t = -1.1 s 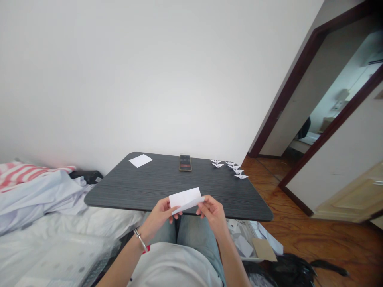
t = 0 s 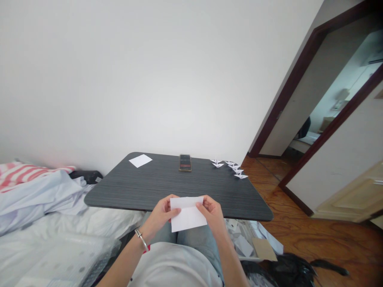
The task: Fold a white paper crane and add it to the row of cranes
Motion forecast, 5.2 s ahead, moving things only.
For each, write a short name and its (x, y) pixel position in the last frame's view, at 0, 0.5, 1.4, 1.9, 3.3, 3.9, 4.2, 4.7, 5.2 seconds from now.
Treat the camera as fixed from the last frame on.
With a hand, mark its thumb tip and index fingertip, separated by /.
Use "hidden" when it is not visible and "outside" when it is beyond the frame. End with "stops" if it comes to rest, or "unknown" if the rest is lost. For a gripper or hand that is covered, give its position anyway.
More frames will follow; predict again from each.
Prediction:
white origami paper: (188, 212) (188, 208) (187, 202) (186, 199) (187, 201) (186, 204) (188, 206) (188, 207) (190, 202)
left hand: (184, 210)/(181, 204) (182, 206)/(181, 198) (180, 202)/(181, 206) (177, 200)/(175, 203) (175, 200)/(175, 194) (180, 208)/(184, 202) (182, 211)/(187, 204) (182, 213)/(186, 206) (181, 209)/(184, 206)
right hand: (197, 203)/(195, 202) (198, 201)/(197, 202) (198, 199)/(194, 196) (199, 200)/(200, 206) (197, 205)/(194, 198) (193, 210)/(189, 199) (195, 212)/(189, 202) (191, 212)/(188, 205) (193, 210)/(191, 206)

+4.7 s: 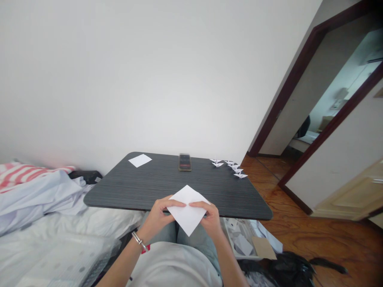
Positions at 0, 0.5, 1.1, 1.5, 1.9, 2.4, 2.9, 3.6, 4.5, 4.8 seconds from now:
white origami paper: (188, 208) (189, 203) (189, 204) (190, 208) (189, 210) (189, 213) (190, 214) (190, 214) (190, 221) (190, 221)
left hand: (183, 214)/(186, 207) (181, 211)/(184, 208) (181, 214)/(177, 214) (182, 216)/(185, 210) (182, 217)/(183, 217) (182, 218)/(181, 219) (183, 219)/(181, 220) (182, 216)/(181, 221) stops
right hand: (191, 213)/(188, 206) (192, 211)/(190, 207) (195, 210)/(194, 211) (194, 211)/(193, 211) (192, 213)/(192, 209) (197, 212)/(195, 215) (194, 214)/(195, 216) (195, 215)/(192, 216) (197, 214)/(194, 220) (198, 214)/(194, 221)

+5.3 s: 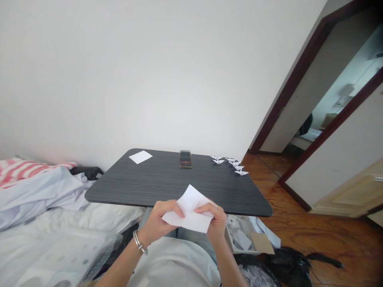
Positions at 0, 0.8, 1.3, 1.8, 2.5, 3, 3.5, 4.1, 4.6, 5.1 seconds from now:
white origami paper: (190, 210) (187, 198) (187, 197) (188, 196) (188, 196) (188, 196) (187, 198) (188, 202) (190, 204) (190, 205)
left hand: (184, 223)/(181, 222) (183, 206)/(174, 212) (186, 205)/(176, 186) (188, 204)/(170, 181) (187, 203)/(174, 181) (188, 205)/(175, 181) (187, 207)/(175, 182) (188, 207)/(177, 183) stops
right hand: (194, 213)/(195, 215) (196, 201)/(196, 207) (195, 200)/(197, 209) (196, 200)/(196, 209) (195, 201)/(196, 210) (195, 201)/(196, 209) (198, 199)/(196, 200) (197, 199)/(198, 205) (199, 198)/(198, 197) (199, 198)/(199, 201)

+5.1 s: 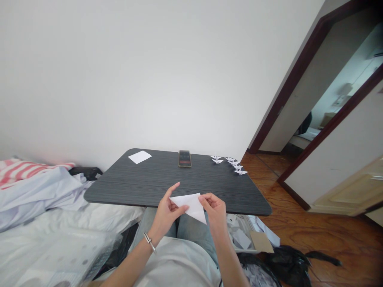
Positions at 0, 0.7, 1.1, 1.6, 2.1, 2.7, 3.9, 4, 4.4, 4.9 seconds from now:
left hand: (189, 206)/(179, 184) (183, 202)/(174, 182) (182, 203)/(175, 183) (182, 204)/(175, 183) (181, 200)/(175, 182) (186, 206)/(179, 185) (186, 204)/(181, 192) (185, 203)/(180, 191) (177, 196)/(171, 187) (179, 195)/(172, 184)
right hand: (199, 197)/(199, 200) (199, 201)/(199, 202) (198, 201)/(200, 203) (198, 201)/(200, 204) (199, 199)/(200, 203) (200, 199)/(201, 204) (197, 202)/(198, 208) stops

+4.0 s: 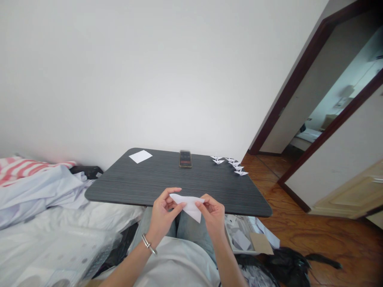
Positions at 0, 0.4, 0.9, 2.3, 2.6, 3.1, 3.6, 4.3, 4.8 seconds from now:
left hand: (185, 203)/(180, 191) (177, 196)/(171, 186) (179, 195)/(172, 184) (182, 198)/(184, 206) (172, 191)/(175, 195) (185, 213)/(177, 218) (184, 204)/(179, 211) (184, 203)/(181, 209) (184, 203)/(179, 211)
right hand: (197, 202)/(198, 208) (198, 200)/(199, 207) (195, 201)/(198, 209) (197, 200)/(197, 205) (195, 202)/(198, 208) (192, 205)/(194, 209) (191, 206)/(192, 203) (194, 204)/(195, 205) (194, 205)/(194, 205)

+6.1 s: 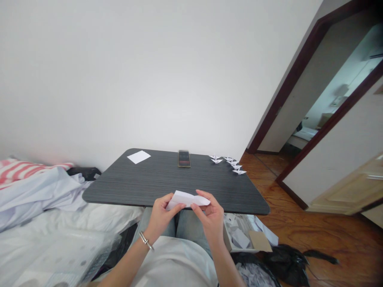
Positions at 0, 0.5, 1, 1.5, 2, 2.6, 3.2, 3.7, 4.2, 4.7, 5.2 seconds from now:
left hand: (185, 204)/(183, 204) (187, 205)/(187, 203) (189, 210)/(187, 207) (187, 209)/(186, 209) (187, 208)/(187, 208) (188, 208)/(186, 209) (189, 209)/(185, 211) (189, 209)/(185, 211) (190, 208)/(187, 206) (191, 208)/(190, 201) (190, 210)/(188, 200)
right hand: (194, 203)/(196, 194) (198, 201)/(197, 204) (197, 201)/(197, 204) (197, 204)/(196, 206) (197, 205)/(195, 208) (198, 205)/(196, 208) (198, 205)/(196, 207) (198, 204)/(195, 207) (192, 204)/(200, 187) (190, 203)/(196, 194) (200, 196)/(207, 188)

